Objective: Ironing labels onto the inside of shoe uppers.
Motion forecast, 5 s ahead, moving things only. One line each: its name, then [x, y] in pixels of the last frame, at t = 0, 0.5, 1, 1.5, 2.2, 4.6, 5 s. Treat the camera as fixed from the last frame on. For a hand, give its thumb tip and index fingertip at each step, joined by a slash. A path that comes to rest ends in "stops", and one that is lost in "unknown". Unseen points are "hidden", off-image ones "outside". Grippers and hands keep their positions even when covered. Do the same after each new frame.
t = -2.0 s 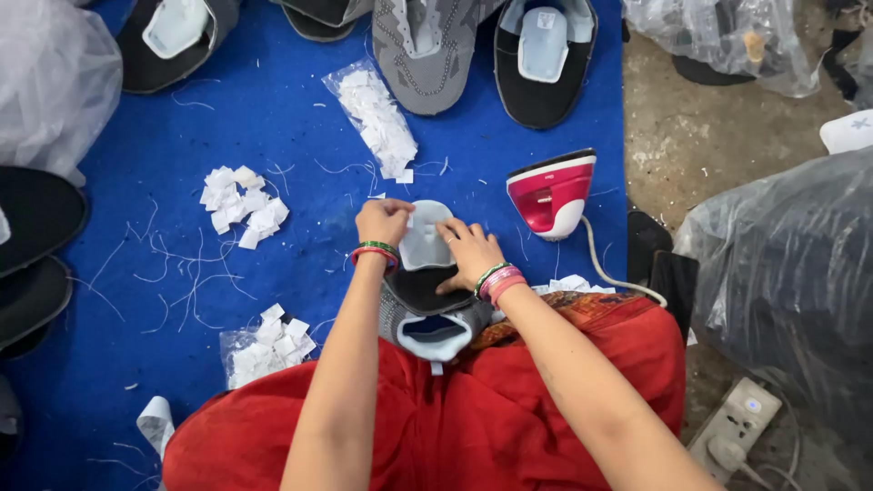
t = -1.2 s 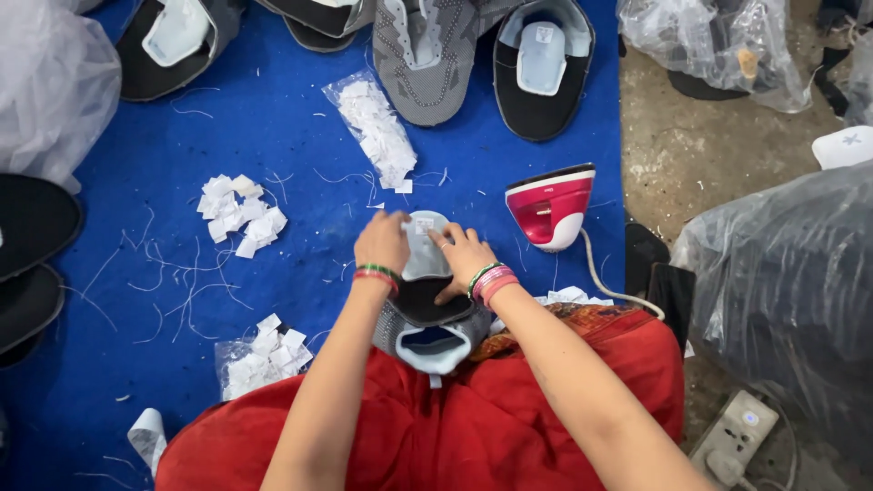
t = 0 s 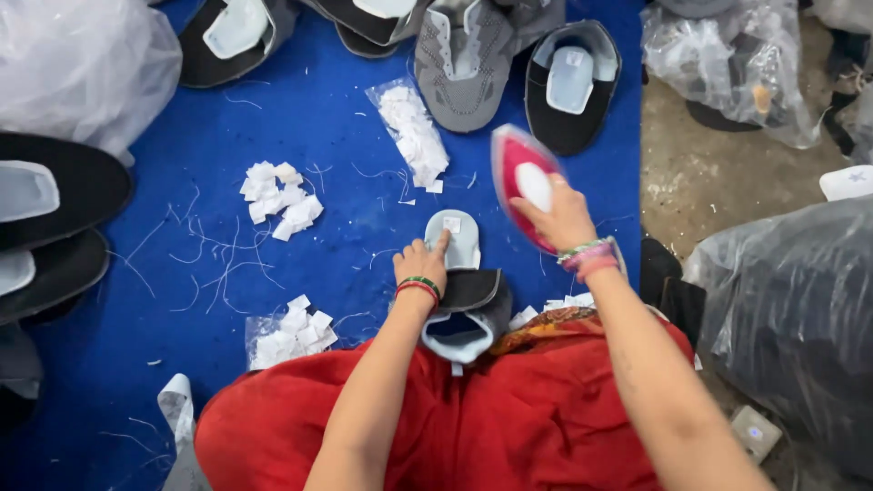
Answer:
pink and white iron: [529, 184] [506, 214] [511, 223] [520, 220] [522, 224] [565, 215] [553, 221]
left hand: [431, 260]/[447, 230] [452, 265]/[441, 242] [530, 315]/[498, 280] [507, 327]/[496, 275] [508, 336]/[496, 278] unknown
right hand: [518, 199]/[541, 180] [466, 232]/[480, 209] [471, 230]/[491, 211] [484, 238]/[500, 212] [482, 226]/[503, 208] [560, 224]/[571, 219] [546, 241]/[565, 226]

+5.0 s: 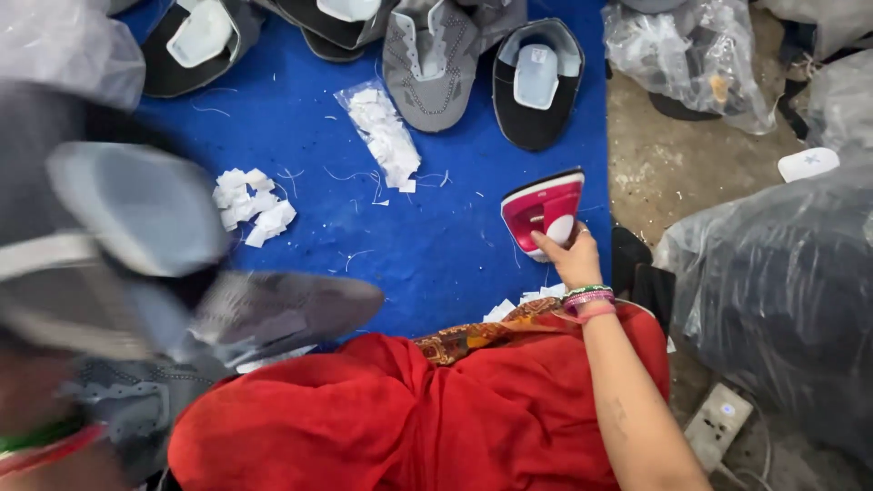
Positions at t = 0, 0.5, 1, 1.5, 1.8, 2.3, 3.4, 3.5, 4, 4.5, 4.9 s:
grey shoe upper: [109, 225] [430, 266] [470, 250] [447, 288] [447, 298] [441, 293] [451, 306] stops
grey shoe upper: [273, 314] [299, 263] stops
left hand: outside/[6, 187] [370, 168]/[390, 179] [435, 228]/[418, 241] [435, 228]/[420, 231] [399, 191]/[388, 173] [399, 193]/[397, 189] [432, 220]/[435, 216] [441, 233]/[437, 231] [440, 242]/[438, 234] [443, 281]/[447, 241] [437, 271]/[449, 239]
right hand: [537, 234]/[554, 219] [545, 277]/[518, 260] [511, 254]/[478, 249] [455, 328]/[447, 304] [455, 328]/[445, 312] [452, 287]/[459, 241] [450, 308]/[459, 254] [451, 306]/[464, 247] [452, 309]/[459, 238] [453, 307]/[458, 238] [470, 296]/[480, 255]

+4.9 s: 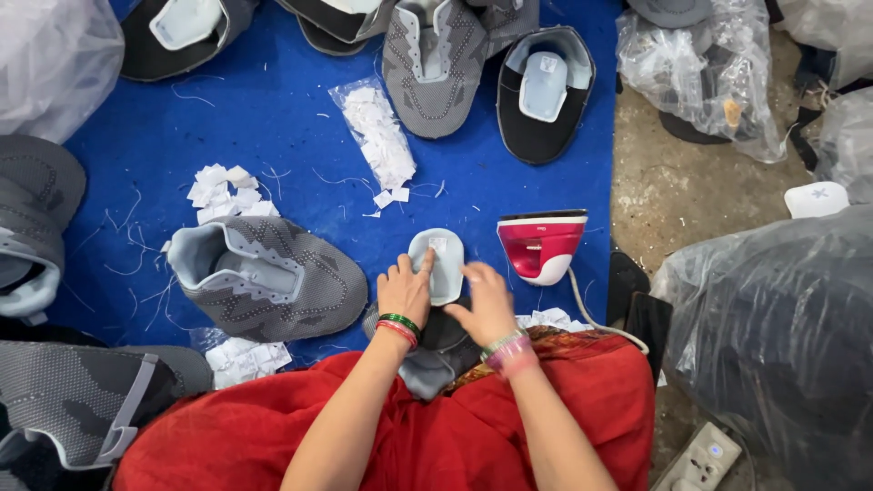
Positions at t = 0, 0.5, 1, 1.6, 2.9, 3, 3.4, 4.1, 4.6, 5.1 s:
pink and white iron: [542, 245] [538, 235] [489, 247] [494, 233] [494, 255] [490, 255] [501, 201] [571, 219] [571, 230] [574, 236]
grey shoe upper: [267, 278] [267, 278] [267, 278] [267, 278] [267, 278] [267, 278] [267, 278] [267, 278] [281, 281] [327, 229]
left hand: [417, 283]/[430, 249] [416, 281]/[430, 249] [425, 279]/[434, 248] [466, 310]/[456, 272] [480, 333]/[449, 273] [482, 334]/[451, 274] [478, 355]/[452, 276] [526, 101]/[514, 76] [232, 250]/[163, 238] [251, 191]/[209, 156]
right hand: [450, 312]/[462, 269] [521, 261]/[541, 253] [450, 256]/[471, 221] [455, 245]/[474, 226] [466, 242]/[493, 225] [464, 244]/[493, 226] [480, 199]/[509, 182] [567, 240]/[578, 235] [563, 259]/[584, 239] [453, 349]/[485, 273]

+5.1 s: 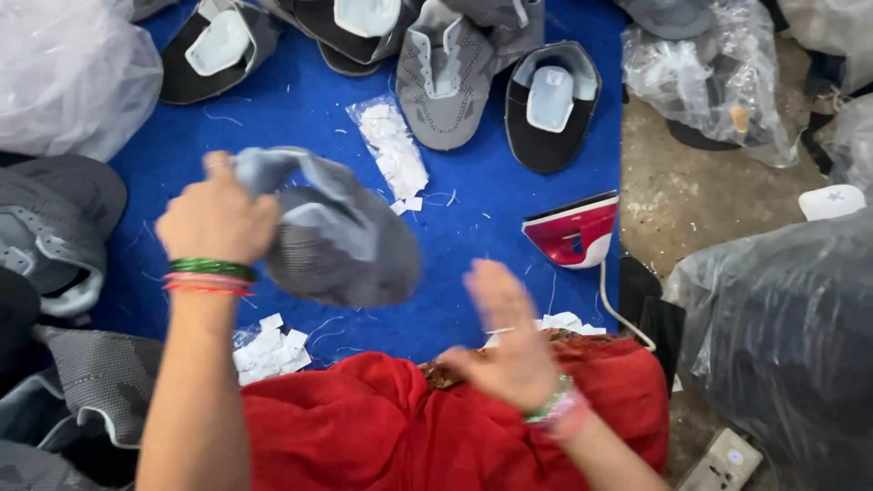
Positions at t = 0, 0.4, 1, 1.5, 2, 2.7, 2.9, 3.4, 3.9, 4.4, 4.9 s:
grey shoe upper: [327, 229] [427, 248] [434, 294] [419, 310] [420, 334] [416, 335] [422, 329] stops
small white label: hidden hidden hidden hidden hidden [344, 219] [429, 259] stops
left hand: [261, 200]/[223, 168] [341, 189]/[349, 190] [420, 247]/[409, 253] [275, 222]/[268, 218] [242, 225]/[240, 219] [333, 222]/[336, 214] [421, 259]/[422, 248] [424, 257]/[421, 252] [412, 291]/[423, 263] [418, 301]/[426, 265] [419, 294]/[425, 263]
right hand: [449, 344]/[478, 270] [476, 253]/[447, 240] [440, 324]/[434, 300] [419, 329]/[406, 311] [421, 354]/[409, 332] [427, 333]/[433, 309] [426, 333]/[446, 277] [422, 337]/[439, 262] [429, 330]/[437, 261] [430, 333]/[439, 263] [492, 292]/[511, 279]

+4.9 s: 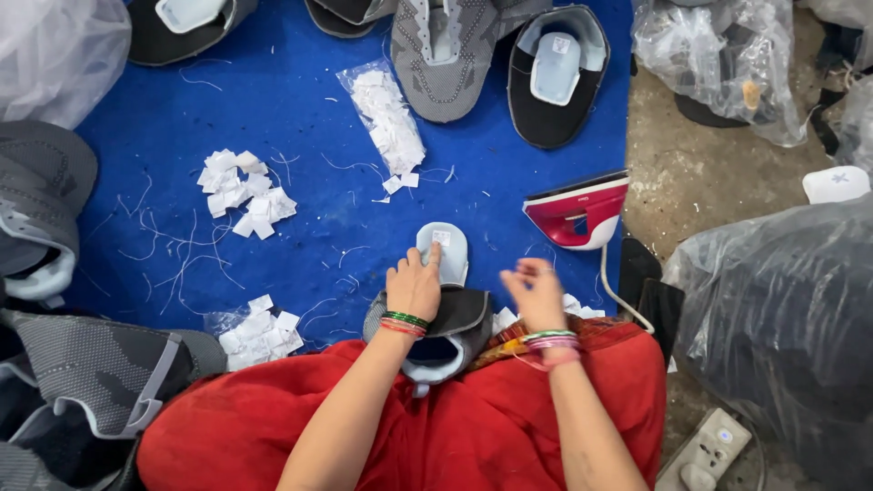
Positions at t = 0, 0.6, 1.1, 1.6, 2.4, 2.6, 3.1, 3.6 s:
pink and white iron: [580, 211] [512, 209] [497, 233] [481, 239] [497, 220] [481, 244] [490, 245] [499, 217]
left hand: [428, 274]/[434, 243] [426, 276]/[433, 246] [456, 289]/[452, 265] [474, 308]/[447, 273] stops
right hand: [502, 274]/[522, 260] [509, 219]/[525, 203] [452, 245]/[475, 223] [441, 246]/[464, 225] [455, 238]/[479, 217] [448, 247]/[472, 227] [458, 246]/[480, 224] [453, 237]/[476, 215]

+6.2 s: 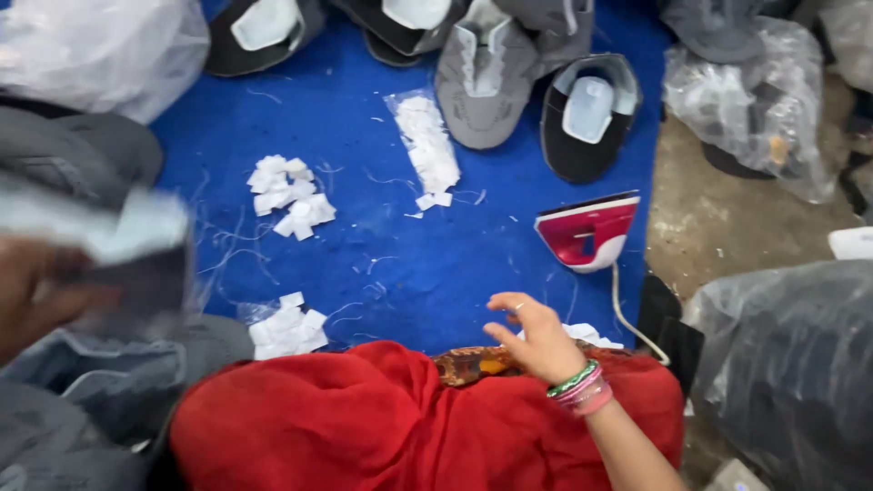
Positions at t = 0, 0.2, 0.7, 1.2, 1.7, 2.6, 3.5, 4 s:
grey shoe upper: [102, 252] [181, 86] [482, 238] [469, 290] [446, 286] [446, 295] stops
left hand: [117, 270]/[106, 263] [240, 173]/[207, 145] [440, 213]/[431, 193] [468, 245]/[453, 247] [473, 277]/[469, 253] [472, 291]/[472, 266] stops
right hand: [486, 324]/[492, 294] [392, 358]/[419, 258] [544, 227]/[501, 216] [512, 270]/[503, 260] [515, 310]/[511, 302] [521, 323]/[528, 309] [545, 314]/[542, 307] [540, 303]/[555, 305]

